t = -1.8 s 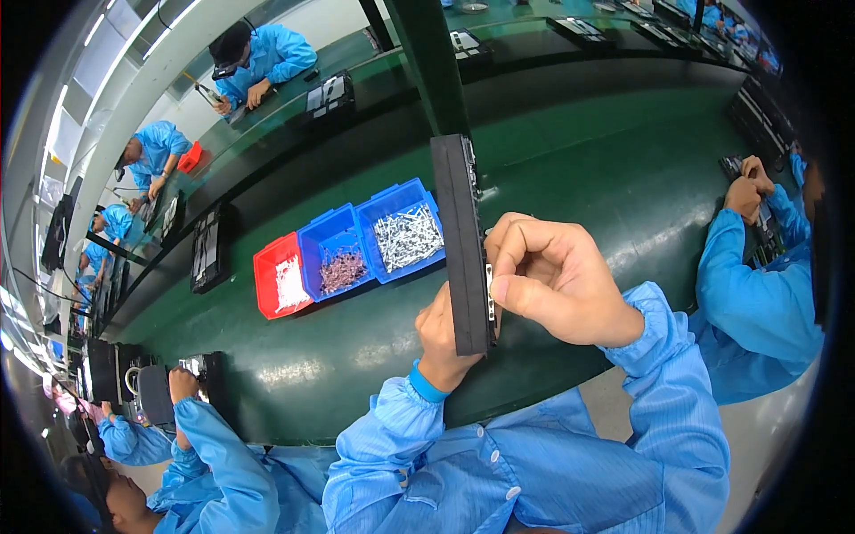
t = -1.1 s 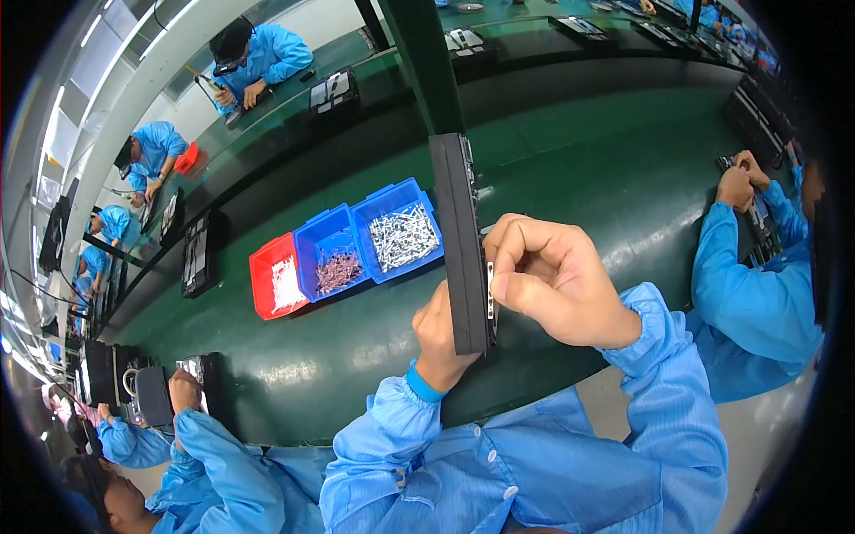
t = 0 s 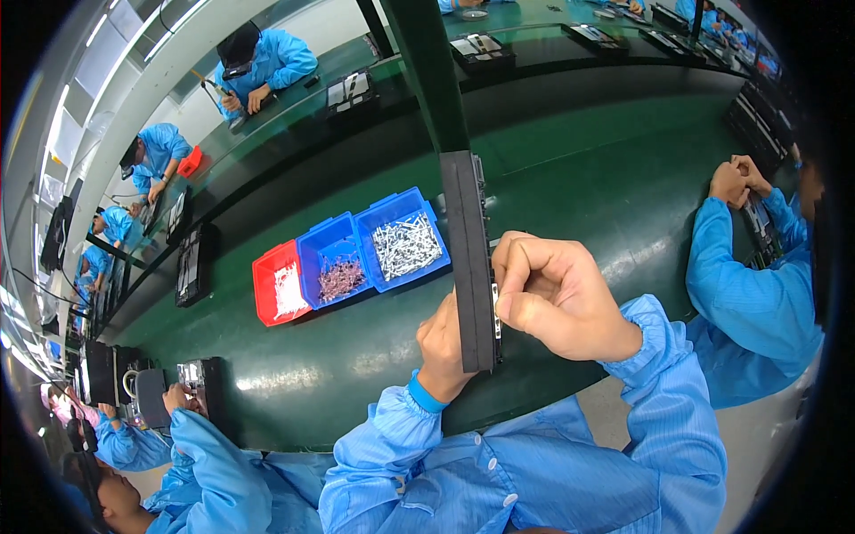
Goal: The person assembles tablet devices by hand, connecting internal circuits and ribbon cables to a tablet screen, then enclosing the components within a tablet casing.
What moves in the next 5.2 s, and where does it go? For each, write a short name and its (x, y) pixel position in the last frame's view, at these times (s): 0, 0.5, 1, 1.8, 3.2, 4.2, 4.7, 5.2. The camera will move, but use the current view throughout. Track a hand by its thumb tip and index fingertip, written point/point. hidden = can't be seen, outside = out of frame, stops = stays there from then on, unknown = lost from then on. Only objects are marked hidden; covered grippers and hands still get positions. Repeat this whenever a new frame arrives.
open black tablet assembly: (470, 262) (472, 259) (474, 258) (481, 260) (459, 261) (466, 259) (473, 275) (574, 218)
left hand: (492, 318)/(484, 291) (493, 312)/(479, 278) (497, 312)/(464, 264) (498, 313)/(467, 266) (481, 315)/(478, 301) (483, 304)/(477, 304) (479, 307)/(483, 304) (487, 324)/(477, 303)
right hand: (503, 314)/(513, 311) (504, 289)/(502, 276) (505, 318)/(497, 258) (504, 341)/(506, 272) (537, 308)/(551, 291) (540, 304)/(545, 293) (567, 268)/(552, 262) (632, 215)/(623, 230)

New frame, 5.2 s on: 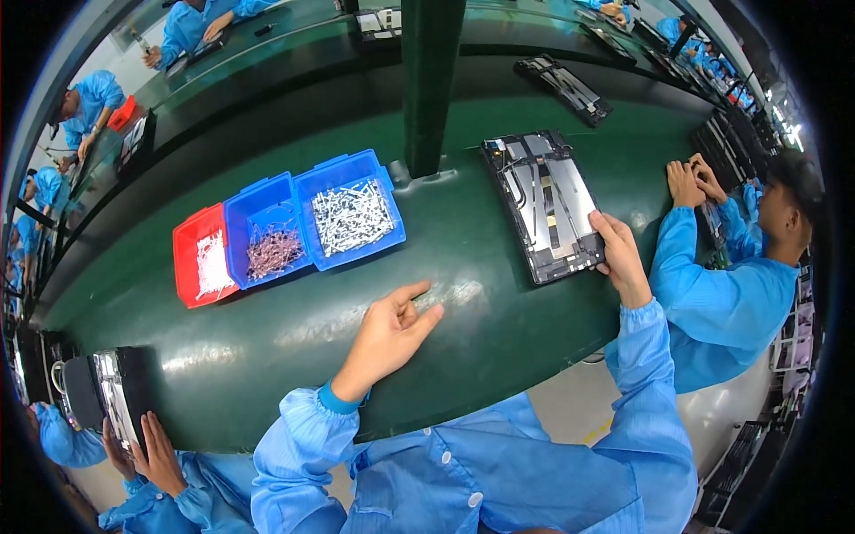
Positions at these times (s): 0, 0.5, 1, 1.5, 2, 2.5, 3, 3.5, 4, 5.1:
open black tablet assembly: (542, 206) (525, 187) stops
open black tablet assembly: (564, 88) (564, 88) (545, 78) (565, 195) (438, 336) (438, 336) (439, 338) (453, 356) stops
tiny pink button piece: hidden hidden hidden hidden hidden hidden hidden (380, 323) (396, 334) (394, 332)
left hand: (440, 310)/(427, 285) (431, 317)/(427, 303) (441, 313)/(438, 299) (356, 296)/(356, 285) (266, 237)/(263, 228) (287, 207)/(288, 204) (255, 227)/(251, 226) (372, 331)/(370, 323) (393, 343)/(393, 324) (386, 334)/(384, 331)
right hand: (596, 210)/(582, 223) (573, 165)/(588, 172) (576, 91)/(579, 101) (644, 252)/(639, 250) (501, 404)/(490, 421) (520, 320)/(511, 333) (445, 262)/(438, 238) (463, 284)/(465, 259) (415, 351)/(410, 334) (417, 337)/(420, 330)

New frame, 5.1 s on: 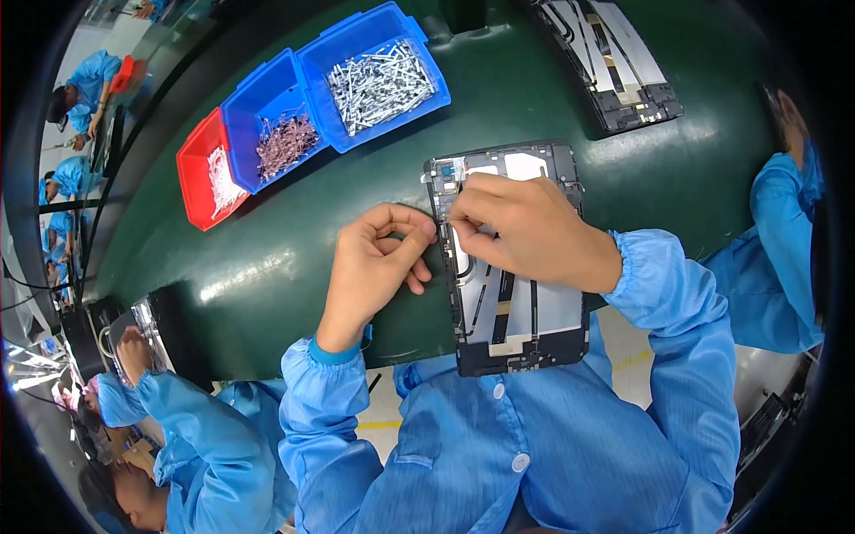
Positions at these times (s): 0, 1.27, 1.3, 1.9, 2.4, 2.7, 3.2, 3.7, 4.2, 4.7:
small white button circuit strip: hidden hidden hidden hidden hidden hidden hidden (407, 184) (438, 195) (467, 188)
left hand: (430, 227)/(429, 223) (429, 230)/(428, 229) (429, 230)/(429, 229) (433, 226)/(428, 224) (452, 221)/(439, 216) (440, 210)/(431, 206) (386, 172)/(391, 167) (385, 175)/(393, 177) (296, 179)/(309, 176) (439, 283)/(412, 235)
right hand: (469, 232)/(473, 223) (462, 239)/(476, 229) (463, 240)/(476, 229) (473, 231)/(478, 226) (471, 173)/(482, 168) (394, 94)/(397, 93) (408, 111)/(414, 105) (429, 190)/(436, 185) (466, 193)/(467, 190) (543, 223)/(547, 221)

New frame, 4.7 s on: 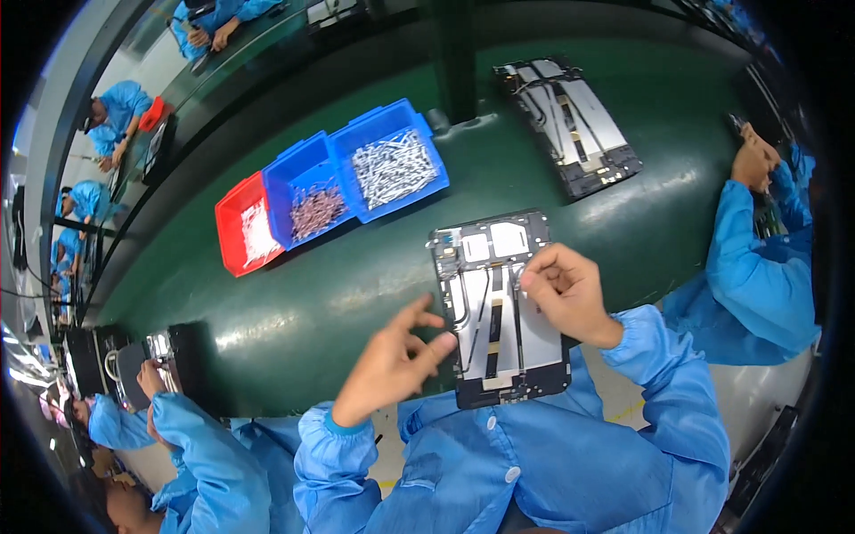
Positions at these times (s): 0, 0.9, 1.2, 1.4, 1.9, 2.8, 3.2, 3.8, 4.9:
open black tablet assembly: (500, 308) (469, 172) (467, 174) (472, 173) (483, 178) (489, 180) (496, 182) (442, 181) (473, 194)
small white button circuit strip: (462, 249) (525, 225) (515, 222) (516, 227) (525, 234) (532, 240) (538, 236) (450, 236) (485, 257)
left hand: (442, 329)/(420, 293) (489, 227)/(459, 177) (489, 228)/(456, 178) (489, 227)/(455, 174) (494, 229)/(461, 174) (495, 225)/(462, 173) (513, 228)/(466, 170) (473, 224)/(468, 219) (476, 244)/(463, 188)
right hand: (525, 278)/(528, 276) (540, 219)/(547, 223) (525, 221)/(532, 221) (530, 225)/(537, 227) (534, 231)/(541, 233) (536, 212)/(536, 191) (541, 249)/(543, 191) (559, 237)/(566, 218) (589, 256)/(594, 236)

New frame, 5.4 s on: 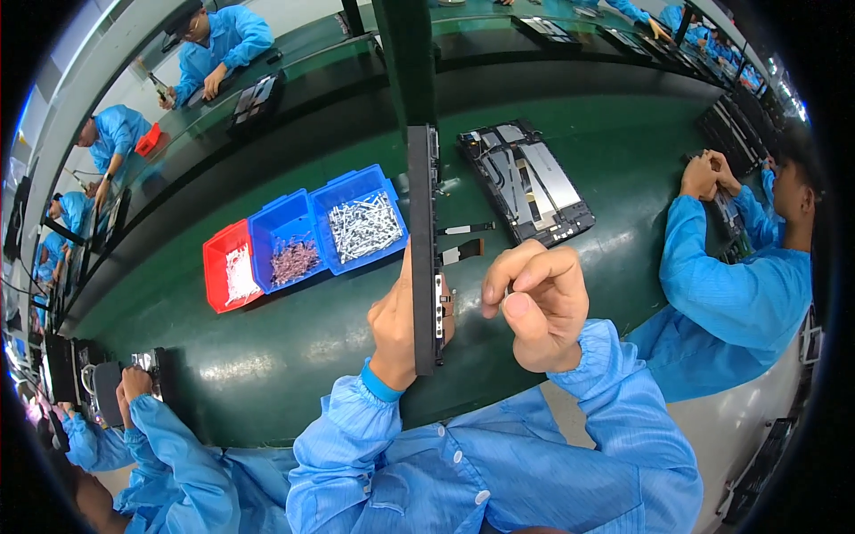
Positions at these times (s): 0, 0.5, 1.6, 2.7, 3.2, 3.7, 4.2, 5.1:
open black tablet assembly: (426, 250) (422, 264) (464, 192) (318, 164) stops
left hand: (432, 297)/(420, 249) (427, 292)/(420, 274) (419, 310)/(420, 302) (302, 249)/(300, 243) (267, 236)/(266, 237) (400, 293)/(404, 285) (410, 295)/(411, 286) (412, 291)/(412, 290)
right hand: (501, 303)/(517, 280) (555, 209)/(496, 224) (599, 198)/(595, 199) (509, 159)/(507, 151) (504, 170)/(502, 161) (420, 295)/(417, 285) (425, 295)/(426, 288) (583, 95)/(581, 99)

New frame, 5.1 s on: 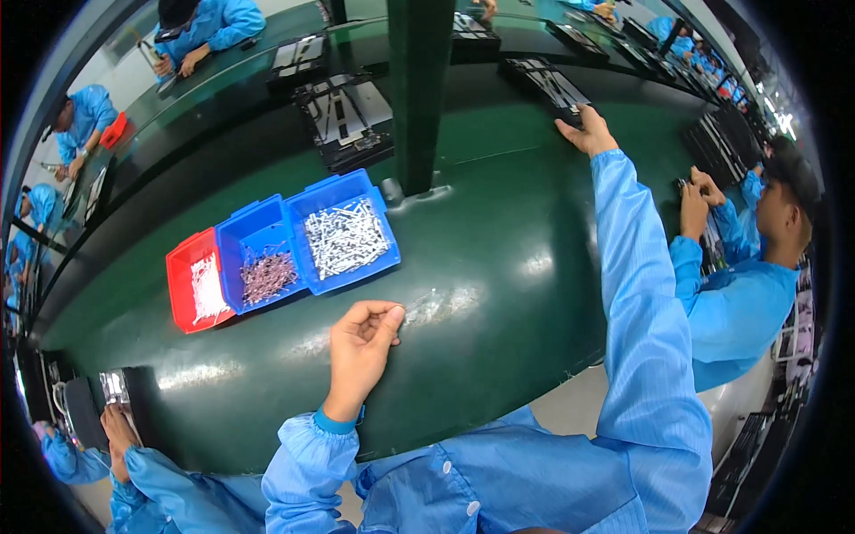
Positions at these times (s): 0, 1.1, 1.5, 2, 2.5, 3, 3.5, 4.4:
open black tablet assembly: (550, 88) (476, 341) (479, 338) (466, 359) stops
tiny pink button piece: (403, 311) (468, 364) (489, 360) (437, 376) (422, 372) (408, 335) stops
left hand: (399, 310)/(398, 308) (464, 368)/(461, 360) (484, 368)/(479, 361) (430, 384)/(429, 375) (411, 376)/(410, 368) (400, 341)/(397, 335) (399, 338)/(398, 337) (397, 340)/(394, 341)
right hand: (576, 102)/(573, 106) (544, 389)/(533, 379) (525, 331)/(533, 294) (517, 332)/(524, 300) (442, 384)/(441, 373) (430, 339)/(428, 330) stops

